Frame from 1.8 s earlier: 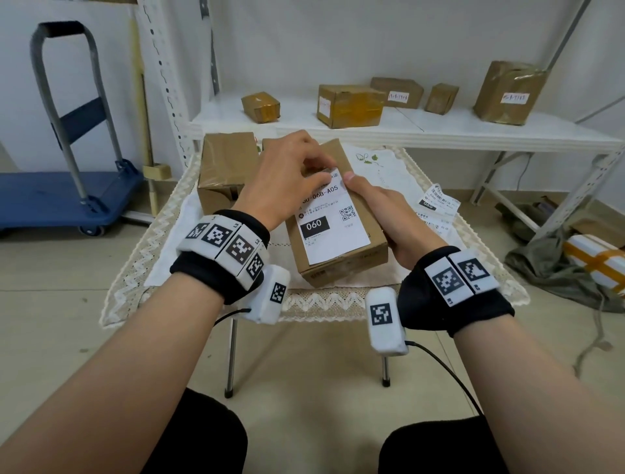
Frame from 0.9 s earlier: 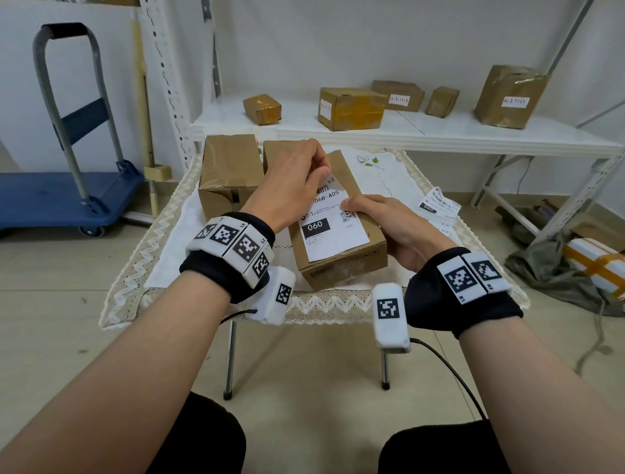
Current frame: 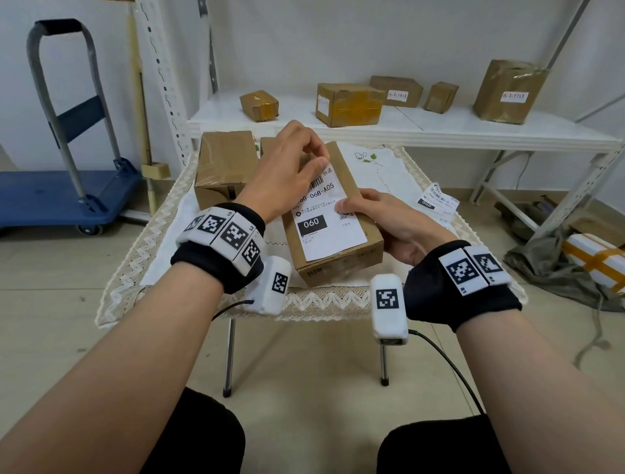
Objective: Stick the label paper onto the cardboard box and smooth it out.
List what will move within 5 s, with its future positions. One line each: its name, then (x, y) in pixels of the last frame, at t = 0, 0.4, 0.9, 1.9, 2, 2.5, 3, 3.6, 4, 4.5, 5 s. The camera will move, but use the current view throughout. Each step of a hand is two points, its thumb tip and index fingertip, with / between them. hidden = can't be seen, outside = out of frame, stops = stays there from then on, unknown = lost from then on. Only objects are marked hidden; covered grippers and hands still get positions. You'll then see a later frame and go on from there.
narrow cardboard box: (330, 218) (329, 217) (338, 206) (336, 181) (333, 183) (343, 177) (341, 190) (337, 168) (321, 169) (319, 164) (336, 139)
first white shipping label: (327, 215) (327, 217) (339, 218) (336, 197) (332, 201) (345, 192) (345, 216) (342, 182) (336, 174) (332, 171) (341, 134)
left hand: (324, 149)/(323, 152) (330, 154)/(328, 156) (339, 154)/(340, 150) (348, 154)/(292, 130) (354, 158)/(298, 135) (332, 146)/(311, 144) (365, 160)/(342, 129) (328, 135)/(312, 140) (326, 134)/(297, 143) (314, 131)/(294, 143) (292, 96)/(284, 122)
right hand: (332, 207)/(338, 196) (326, 213)/(336, 199) (335, 174)/(336, 195) (355, 154)/(342, 176) (349, 154)/(342, 174) (365, 151)/(360, 159) (393, 120)/(433, 77) (383, 131)/(433, 104) (341, 160)/(371, 114) (347, 158)/(392, 120) (366, 157)/(364, 168)

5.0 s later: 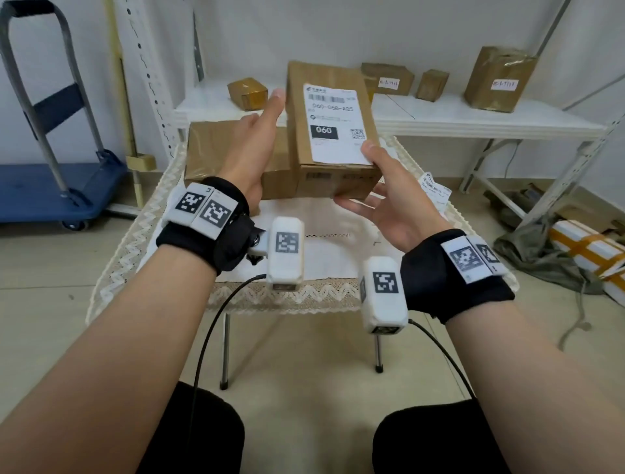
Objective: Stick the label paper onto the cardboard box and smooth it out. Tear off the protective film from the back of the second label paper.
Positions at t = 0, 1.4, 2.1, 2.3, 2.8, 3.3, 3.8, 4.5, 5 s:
narrow cardboard box: (330, 129) (366, 157) stops
first white shipping label: (335, 124) (366, 146) stops
wide flat cardboard box: (279, 166) (279, 166) (296, 161) (298, 171) (310, 206) (318, 215) stops
label backing strip: (436, 200) (436, 200) (436, 200) (436, 200) (436, 200) (436, 200) (436, 200) (416, 282) (398, 279)
second white shipping label: hidden hidden hidden hidden hidden hidden (436, 212) (432, 231) (409, 246)
left hand: (284, 84)/(276, 112) (300, 130)/(283, 138) (291, 132)/(275, 135) (293, 142)/(281, 145) (296, 170)/(279, 179) (296, 192)/(270, 196) (408, 194)/(406, 192) (430, 244)/(420, 261) (420, 228)/(422, 201)
right hand: (361, 148)/(359, 159) (389, 149)/(392, 150) (334, 169)/(330, 174) (338, 179)/(335, 182) (346, 203)/(353, 202) (359, 216)/(360, 221) (459, 197)/(457, 196) (443, 228)/(441, 222) (428, 238)/(429, 229)

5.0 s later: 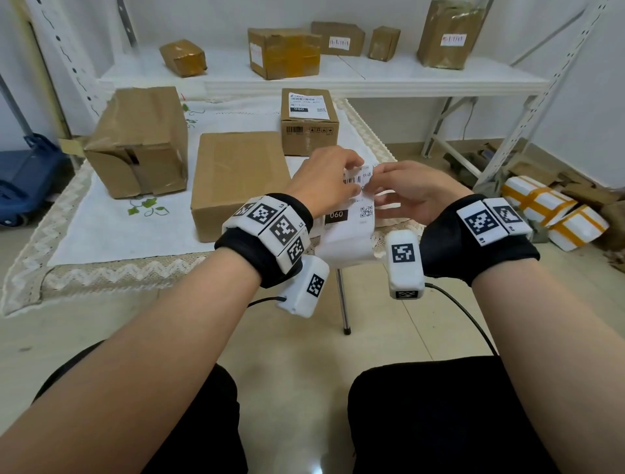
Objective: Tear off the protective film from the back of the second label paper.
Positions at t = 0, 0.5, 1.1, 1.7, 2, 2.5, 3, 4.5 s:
label backing strip: (347, 239) (372, 252) (383, 235) (382, 239) (380, 232) (378, 230) (380, 227) (381, 220)
second white shipping label: (350, 203) (353, 223) (363, 215) (358, 209) (349, 190) (345, 185) (347, 180) (355, 163)
left hand: (357, 183)/(359, 156) (359, 178)/(350, 177) (345, 170)/(341, 174) (336, 168)/(336, 171) (338, 165)/(338, 168) (332, 159)/(335, 165) (329, 155)/(333, 162) (345, 163)/(341, 163)
right hand: (368, 194)/(367, 184) (352, 197)/(347, 190) (358, 193)/(352, 197) (349, 209)/(345, 199) (338, 209)/(339, 204) (341, 211)/(342, 208) (344, 208)/(348, 205) (344, 195)/(349, 191)

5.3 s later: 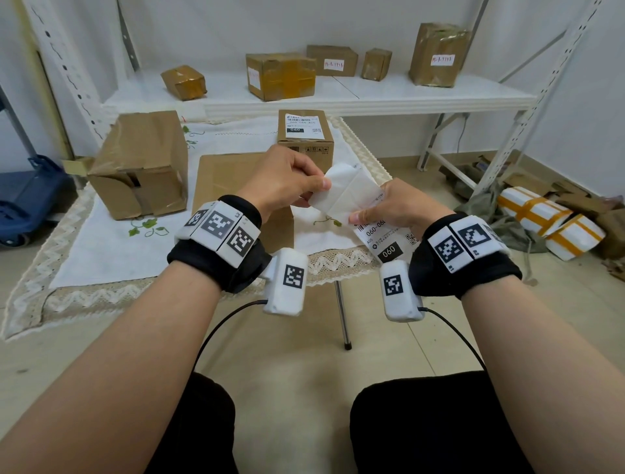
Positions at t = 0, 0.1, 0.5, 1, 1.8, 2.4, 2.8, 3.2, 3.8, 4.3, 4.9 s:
label backing strip: (381, 233) (383, 232) (383, 227) (379, 228) (357, 243) (356, 239) (356, 233) (357, 229) (360, 225) (360, 222) (361, 220)
second white shipping label: (334, 186) (332, 186) (325, 175) (316, 170) (317, 176) (311, 174) (306, 165) (301, 162) (297, 166) (289, 164) (282, 161)
left hand: (329, 184)/(324, 185) (327, 181)/(323, 183) (314, 168)/(312, 168) (305, 157)/(300, 156) (313, 164)/(309, 162) (302, 162)/(302, 156) (293, 155)/(296, 148) (286, 153)/(287, 148) (276, 162)/(280, 157) (267, 157)/(263, 152) (258, 153)/(256, 150)
right hand: (348, 222)/(355, 215) (349, 222)/(356, 216) (353, 219)/(363, 214) (350, 221)/(360, 219) (334, 179)/(332, 193) (338, 170)/(333, 175) (342, 165)/(336, 172) (342, 164)/(338, 165) (346, 170)/(346, 173) stops

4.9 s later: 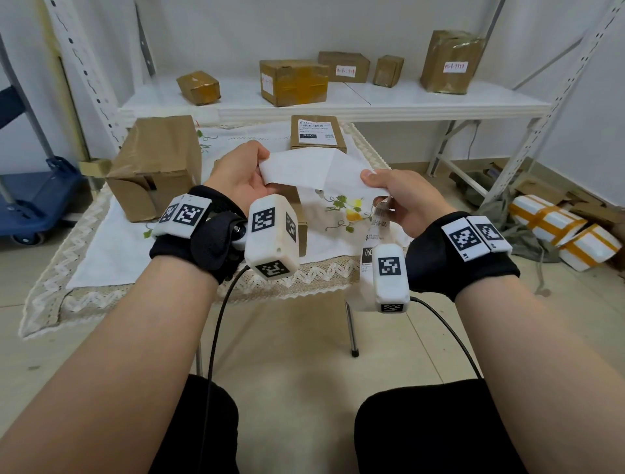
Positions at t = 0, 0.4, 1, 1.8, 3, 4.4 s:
label backing strip: (374, 227) (375, 225) (374, 222) (376, 219) (364, 189) (342, 208)
second white shipping label: (296, 167) (291, 165) (287, 164) (276, 172) (243, 146) (237, 148)
left hand: (273, 158)/(271, 156) (266, 157)/(266, 154) (261, 159)/(263, 154) (245, 160)/(247, 152) (227, 137)/(230, 135) (218, 136)/(222, 136)
right hand: (361, 174)/(361, 179) (361, 174)/(362, 177) (355, 171)/(359, 178) (346, 193)/(360, 186) (402, 171)/(397, 173) (381, 173)/(383, 170)

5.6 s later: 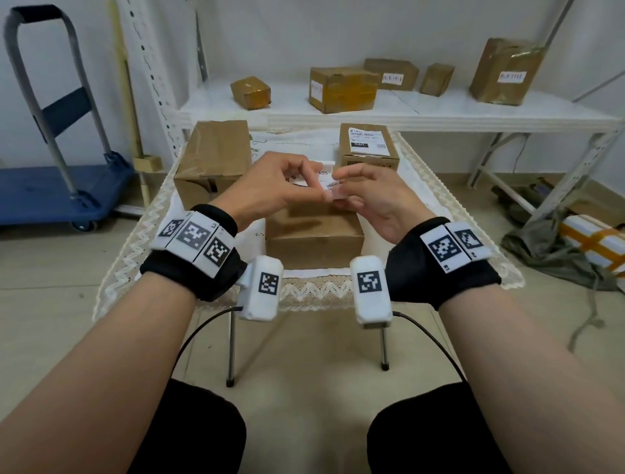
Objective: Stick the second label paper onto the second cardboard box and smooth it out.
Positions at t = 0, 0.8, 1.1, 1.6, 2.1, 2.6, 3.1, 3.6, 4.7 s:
second white shipping label: (320, 181) (311, 192) (308, 192) (308, 200) stops
left hand: (332, 195)/(322, 193) (308, 207)/(314, 173) (305, 206)/(308, 173) (307, 210)/(310, 180) (307, 212)/(310, 182) (307, 215)/(312, 183) (308, 214)/(307, 189) (303, 215)/(302, 205) (321, 219)/(311, 183)
right hand: (334, 195)/(333, 179) (329, 206)/(320, 179) (328, 205)/(318, 180) (323, 205)/(316, 184) (319, 207)/(316, 187) (329, 206)/(320, 193) (321, 204)/(318, 191) (319, 207)/(316, 196) (318, 194)/(318, 181)

